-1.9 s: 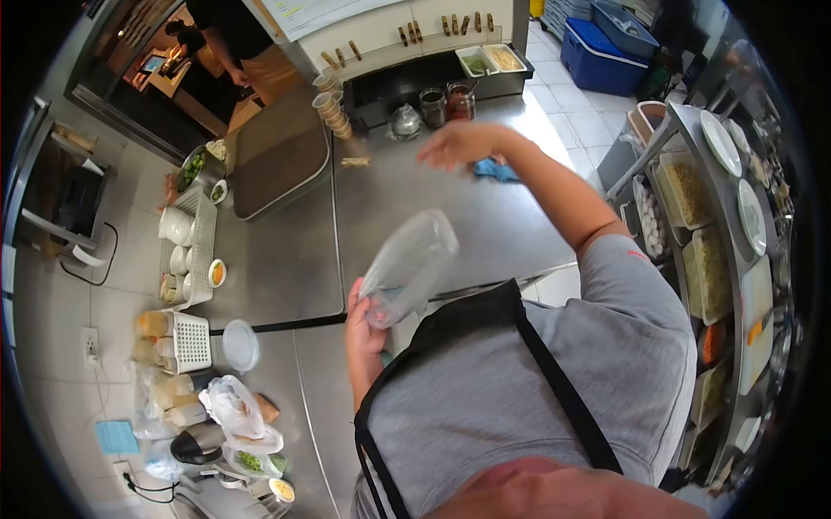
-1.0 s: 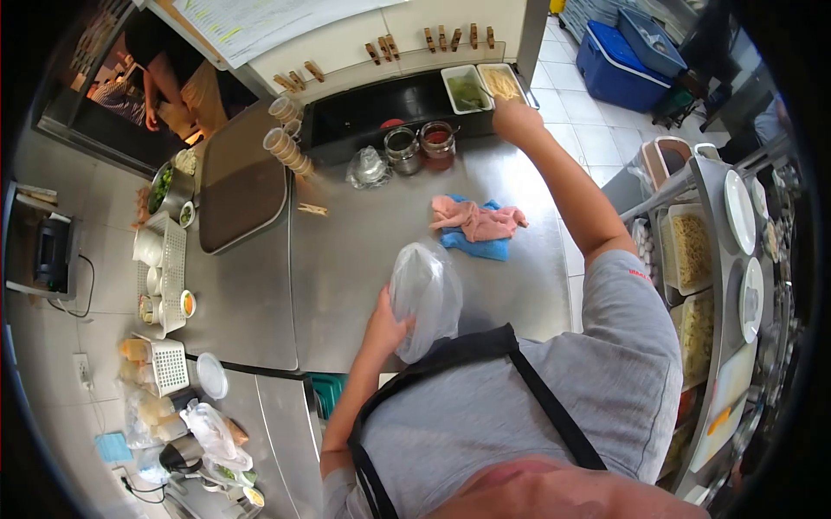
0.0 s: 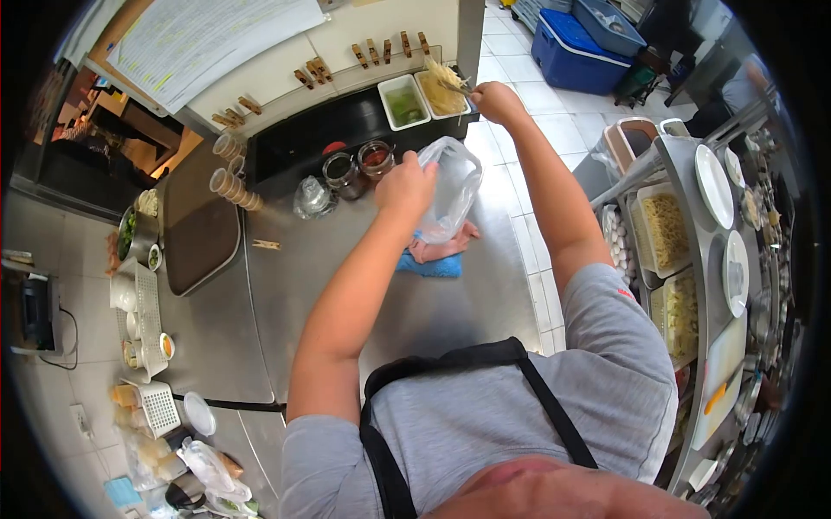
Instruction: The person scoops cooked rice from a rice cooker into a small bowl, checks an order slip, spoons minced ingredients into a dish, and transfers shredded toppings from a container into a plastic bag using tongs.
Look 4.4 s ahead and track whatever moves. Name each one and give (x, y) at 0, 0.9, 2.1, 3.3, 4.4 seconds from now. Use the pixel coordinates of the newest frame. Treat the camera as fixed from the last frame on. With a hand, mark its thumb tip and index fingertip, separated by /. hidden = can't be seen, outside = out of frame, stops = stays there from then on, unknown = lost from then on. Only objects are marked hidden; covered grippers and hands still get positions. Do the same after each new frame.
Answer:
metal tongs: (458, 86) (476, 165) (460, 84) (455, 111) (456, 79)
pale yellow shredded topping: (444, 80) (442, 98) (443, 75) (434, 92) (436, 79)
left hand: (424, 168)/(410, 167) (401, 172)/(406, 176) (404, 173)/(408, 174) (399, 177)/(403, 178) (397, 176)/(402, 175)
right hand: (478, 97)/(476, 98) (494, 168)/(500, 158) (478, 97)/(477, 94) (482, 112)/(483, 111) (478, 86)/(476, 87)

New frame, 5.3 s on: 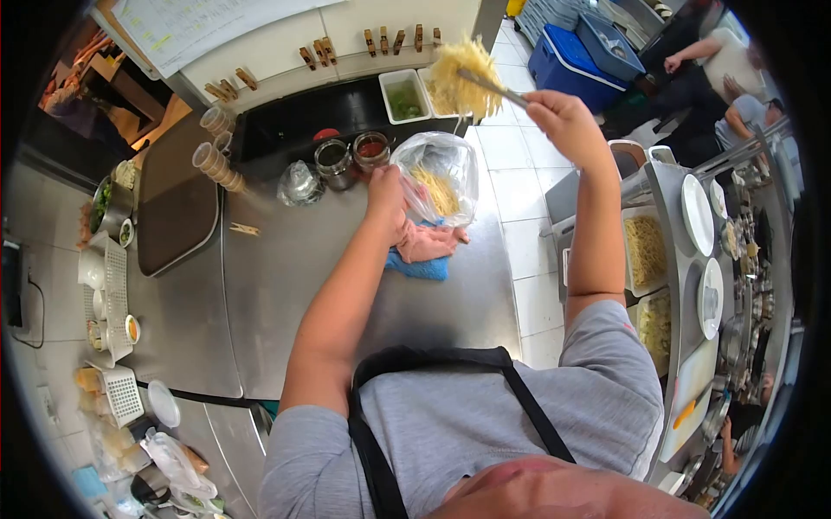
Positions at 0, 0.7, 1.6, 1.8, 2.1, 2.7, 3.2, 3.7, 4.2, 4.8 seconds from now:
metal tongs: (493, 87) (444, 187) (444, 166) (461, 89) (440, 82) (438, 102) (462, 98) (460, 76) (472, 60) (444, 166)
pale yellow shredded topping: (464, 80) (433, 173) (431, 175) (432, 177) (429, 177) (431, 177) (423, 178) (427, 178) stops
right hand: (529, 107)/(522, 103) (465, 200)/(468, 193) (475, 173)/(481, 173) (494, 102)/(497, 102) (458, 81)/(459, 80) (451, 105)/(454, 103) (476, 106)/(478, 106) (476, 87)/(478, 89) (496, 77)/(495, 76) (468, 178)/(476, 172)

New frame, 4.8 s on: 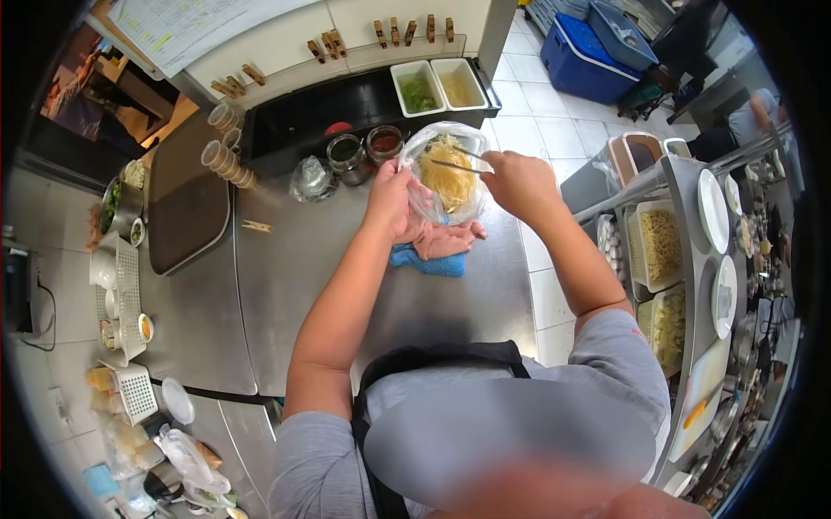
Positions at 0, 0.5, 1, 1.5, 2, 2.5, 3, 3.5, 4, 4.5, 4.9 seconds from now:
metal tongs: (461, 161) (479, 93) (454, 95) (478, 94) (495, 65) (452, 168) (458, 64) (472, 96) (459, 95) (476, 95) (482, 70)
left hand: (409, 166)/(411, 163) (405, 169)/(410, 163) (405, 168)/(409, 168) (405, 172)/(409, 166) (407, 167)/(412, 161) (405, 171)/(410, 162) (404, 173)/(406, 166) (403, 170)/(410, 165) (401, 172)/(406, 169) (399, 172)/(405, 169) (424, 199)/(421, 193)
right hand: (486, 173)/(493, 167) (505, 107)/(513, 106) (468, 84)/(469, 84) (498, 94)/(500, 101) (518, 71)/(515, 78) (486, 176)/(476, 158) (477, 64)/(477, 64) (484, 84)/(484, 80) (479, 86)/(478, 86) (495, 92)/(497, 101) (513, 77)/(509, 85)

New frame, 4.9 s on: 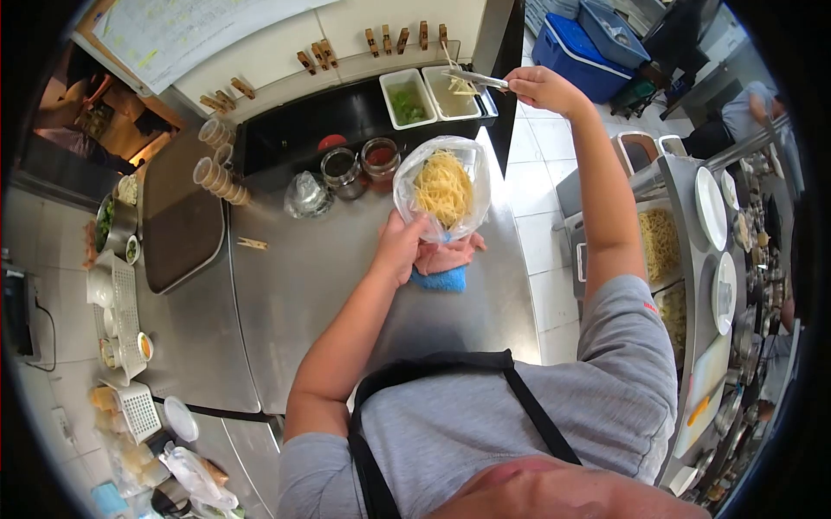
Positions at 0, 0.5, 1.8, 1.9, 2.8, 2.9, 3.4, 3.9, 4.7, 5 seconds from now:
metal tongs: (478, 78) (468, 149) (432, 92) (437, 105) (436, 104) (441, 110) (454, 103) (438, 114) (470, 158) (457, 103)
left hand: (422, 215)/(419, 208) (412, 204)/(410, 195) (415, 209)/(414, 198) (413, 211)/(412, 200) (413, 212)/(416, 202) (415, 212)/(417, 202) (416, 212)/(418, 201) (414, 214)/(415, 201) (416, 202)/(416, 189) (417, 205)/(417, 191)
right hand: (510, 85)/(506, 93) (510, 146)/(505, 135) (447, 83)/(445, 82) (451, 97)/(449, 93) (447, 97)/(445, 92) (457, 99)/(454, 97) (470, 91)/(466, 90) (458, 110)/(456, 111) (506, 157)/(501, 142) (482, 104)/(484, 103)

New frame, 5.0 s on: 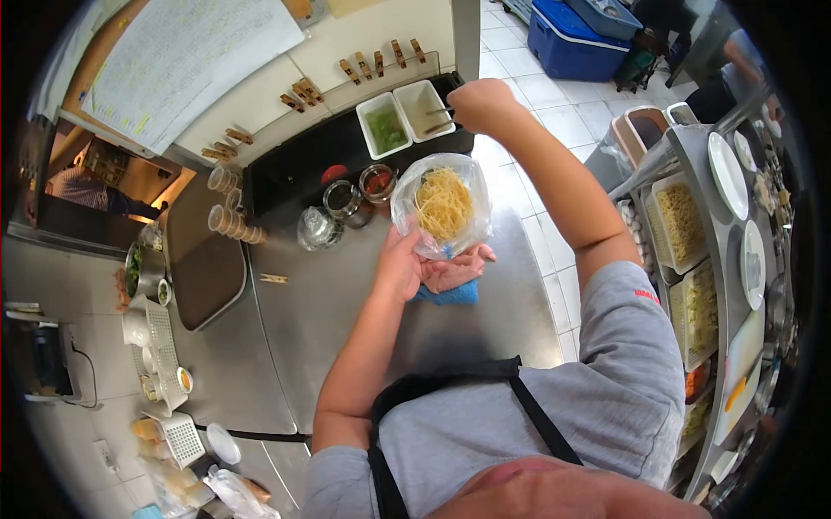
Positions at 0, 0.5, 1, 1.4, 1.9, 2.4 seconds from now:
metal tongs: (440, 118) (421, 106) (436, 108) (443, 156) (441, 118) (436, 105)
right hand: (465, 114)/(468, 113) (437, 108)/(440, 104) (461, 100)/(463, 101) (485, 159)/(484, 151) (462, 109)/(465, 109) (467, 93)/(468, 87)

